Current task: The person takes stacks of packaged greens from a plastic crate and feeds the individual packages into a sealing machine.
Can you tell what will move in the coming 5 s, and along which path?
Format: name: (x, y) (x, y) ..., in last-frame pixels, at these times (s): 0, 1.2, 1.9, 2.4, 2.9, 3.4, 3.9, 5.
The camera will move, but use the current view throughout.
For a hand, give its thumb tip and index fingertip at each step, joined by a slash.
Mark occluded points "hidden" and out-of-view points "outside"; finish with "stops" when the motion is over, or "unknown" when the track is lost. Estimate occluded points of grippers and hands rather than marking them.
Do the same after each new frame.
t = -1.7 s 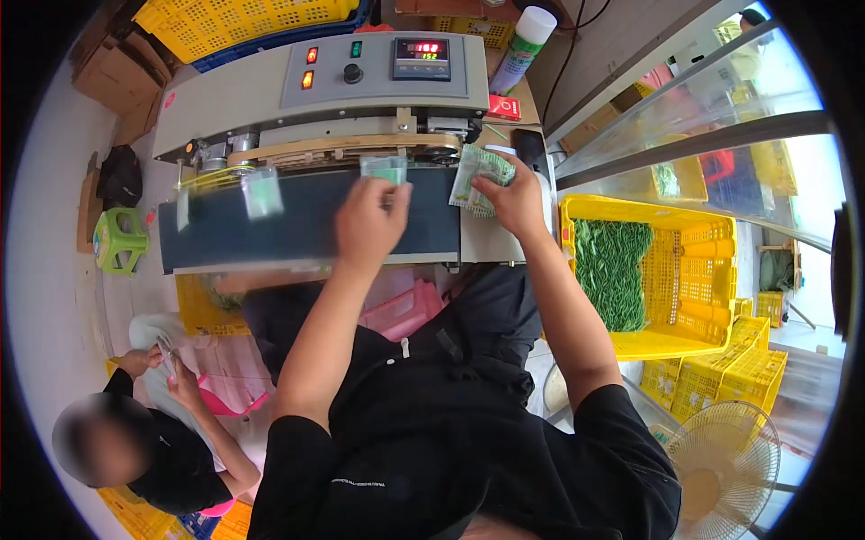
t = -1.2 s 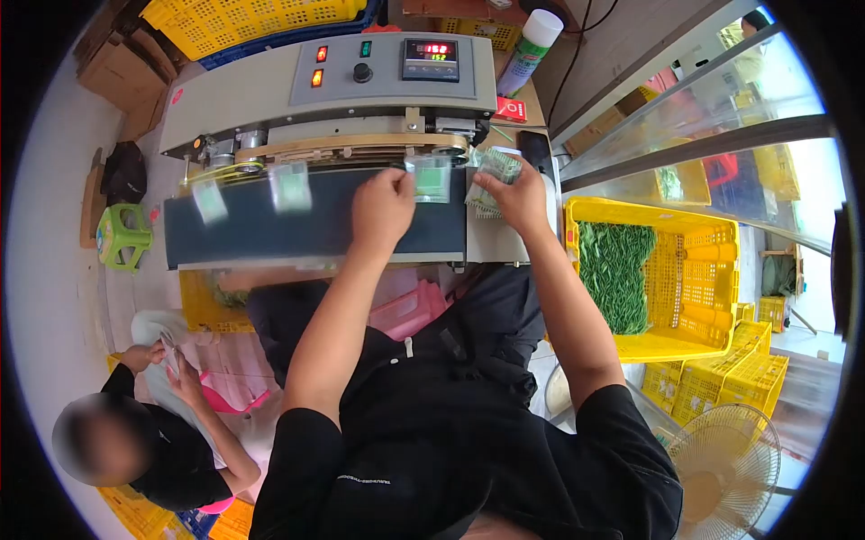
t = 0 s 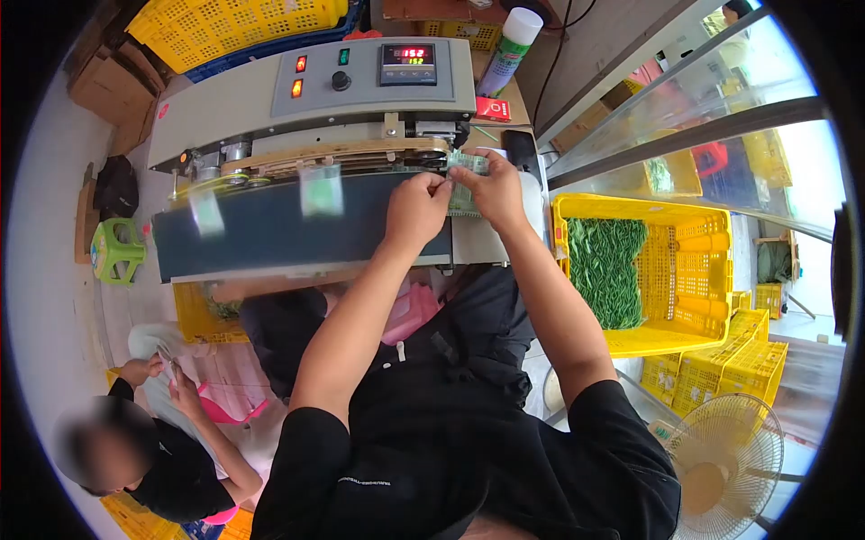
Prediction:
thick stack of green packets: hidden (637, 244) (626, 253) (637, 249) (646, 244) (497, 200) (509, 203) (508, 221)
left hand: (450, 179)/(444, 185) (410, 292)/(408, 282) (450, 307)/(451, 296) (441, 313)/(442, 304) (490, 307)/(491, 282) (513, 231)/(468, 150) (501, 234)/(489, 169) (497, 243)/(494, 191)
right hand: (457, 171)/(468, 159) (627, 229)/(649, 219) (631, 233)/(643, 224) (642, 232)/(654, 224) (650, 246)/(651, 221) (503, 229)/(493, 164) (499, 239)/(520, 176) (501, 244)/(511, 193)

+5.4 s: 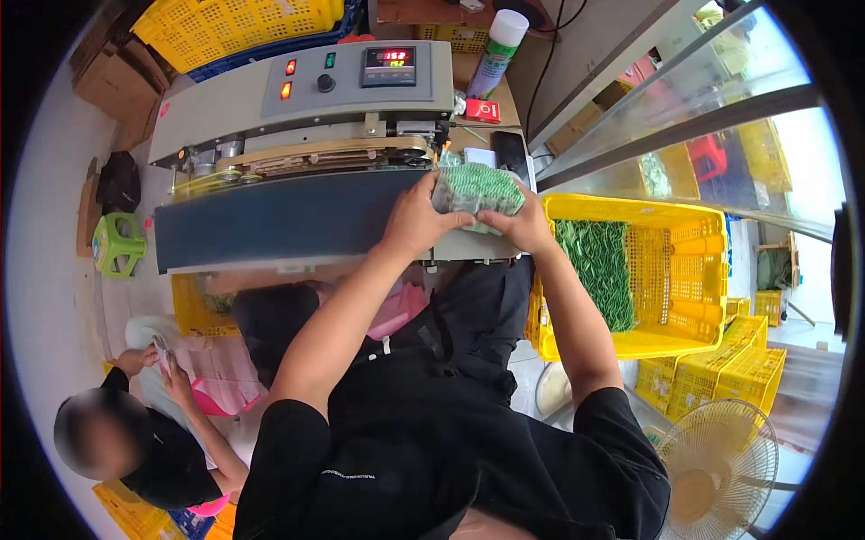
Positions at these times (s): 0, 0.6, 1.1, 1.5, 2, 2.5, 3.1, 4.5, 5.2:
clear packet with green contents: hidden (419, 181) (319, 188) (319, 188) (319, 188) (319, 188) hidden hidden hidden
clear packet with green contents: hidden hidden hidden hidden hidden (443, 174) (345, 182) (345, 182) hidden
clear packet with green contents: hidden hidden hidden hidden hidden hidden hidden (400, 175) (264, 192)
left hand: (473, 220)/(451, 179) (402, 179)/(398, 188) (417, 180)/(414, 182) (425, 179)/(423, 184) (429, 181)/(425, 183) (432, 179)/(427, 182) (388, 193)/(378, 189) (403, 175)/(399, 182) (404, 175)/(400, 181)
right hand: (480, 216)/(486, 181) (472, 195)/(475, 180) (467, 194)/(471, 176) (468, 193)/(471, 181) (468, 196)/(474, 176) (470, 194)/(472, 181) (467, 194)/(473, 177) (463, 199)/(471, 177) (461, 200)/(469, 174)

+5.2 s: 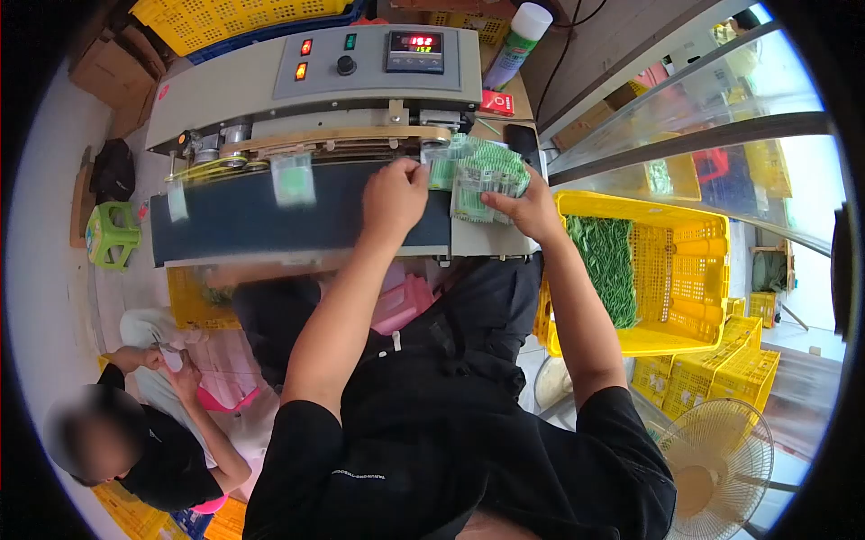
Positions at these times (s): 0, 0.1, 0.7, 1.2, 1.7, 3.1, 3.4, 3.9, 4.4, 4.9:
clear packet with green contents: (439, 166) (426, 170) (294, 178) (294, 178) (294, 178) hidden hidden hidden hidden hidden
clear packet with green contents: hidden hidden (445, 163) (348, 174) (348, 174) hidden hidden hidden hidden hidden
clear packet with green contents: hidden hidden hidden hidden (401, 170) (178, 202) (178, 202) hidden hidden hidden
clear packet with green contents: hidden hidden hidden hidden hidden hidden hidden (369, 169) (271, 180) (271, 180)
clear packet with green contents: hidden hidden hidden hidden hidden hidden hidden hidden (439, 168) (330, 176)
left hand: (423, 167)/(418, 172) (405, 168)/(398, 175) (431, 167)/(425, 172) (443, 184)/(430, 181) (384, 167)/(372, 174) (426, 167)/(421, 170) (444, 174)/(441, 177) (407, 184)/(396, 186) (419, 171)/(412, 176) (443, 171)/(436, 173)
right hand: (483, 195)/(490, 168) (484, 198)/(492, 163) (481, 194)/(487, 164) (475, 184)/(488, 159) (483, 181)/(495, 162) (474, 192)/(484, 163) (476, 190)/(482, 159) (479, 182)/(486, 163) stops

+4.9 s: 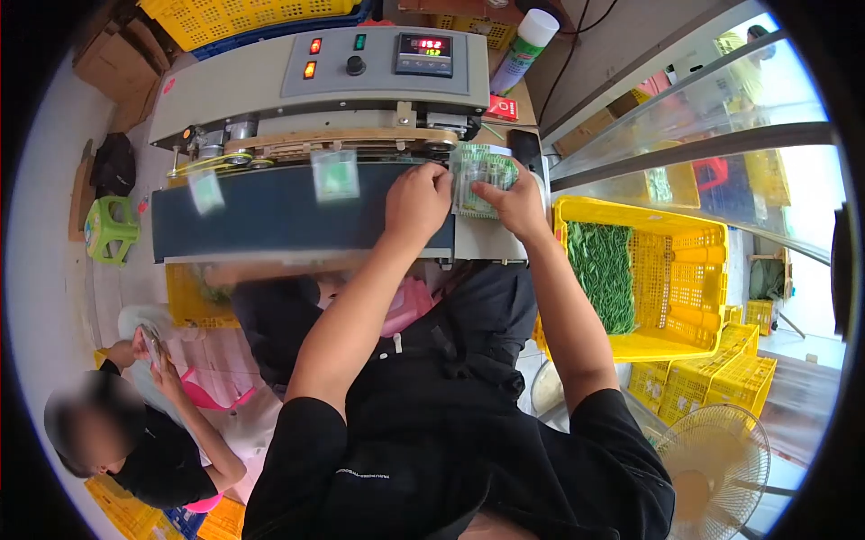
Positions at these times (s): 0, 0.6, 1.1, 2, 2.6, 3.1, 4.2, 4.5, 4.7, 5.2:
clear packet with green contents: hidden hidden hidden (456, 170) (341, 175) (341, 175) hidden hidden hidden hidden
clear packet with green contents: hidden hidden hidden hidden hidden (474, 166) (203, 186) (203, 186) (203, 186) hidden
clear packet with green contents: hidden hidden hidden hidden hidden hidden (437, 174) (372, 174) stops
left hand: (449, 174)/(441, 176) (461, 181)/(450, 177) (455, 173)/(447, 176) (443, 174)/(437, 179) (459, 177)/(448, 178) (444, 174)/(440, 178) (417, 170)/(410, 174) (432, 186)/(418, 186) (448, 171)/(441, 176) (439, 190)/(425, 185)
right hand: (477, 185)/(485, 163) (468, 179)/(484, 157) (467, 178)/(488, 155) (475, 171)/(484, 155) (472, 175)/(483, 149) (482, 179)/(487, 154) (472, 172)/(482, 155) (469, 171)/(480, 157) (463, 171)/(477, 155) (462, 168)/(475, 153)

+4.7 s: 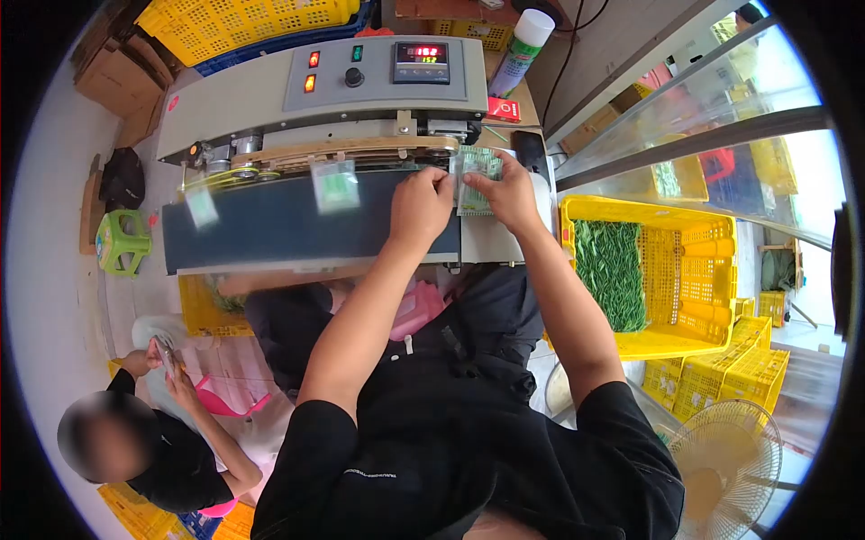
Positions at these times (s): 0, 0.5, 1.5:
left hand: (451, 176)/(445, 181) (443, 196)/(429, 191) (328, 244)/(326, 242)
right hand: (466, 175)/(479, 159) (465, 172)/(478, 157) (527, 164)/(547, 150)

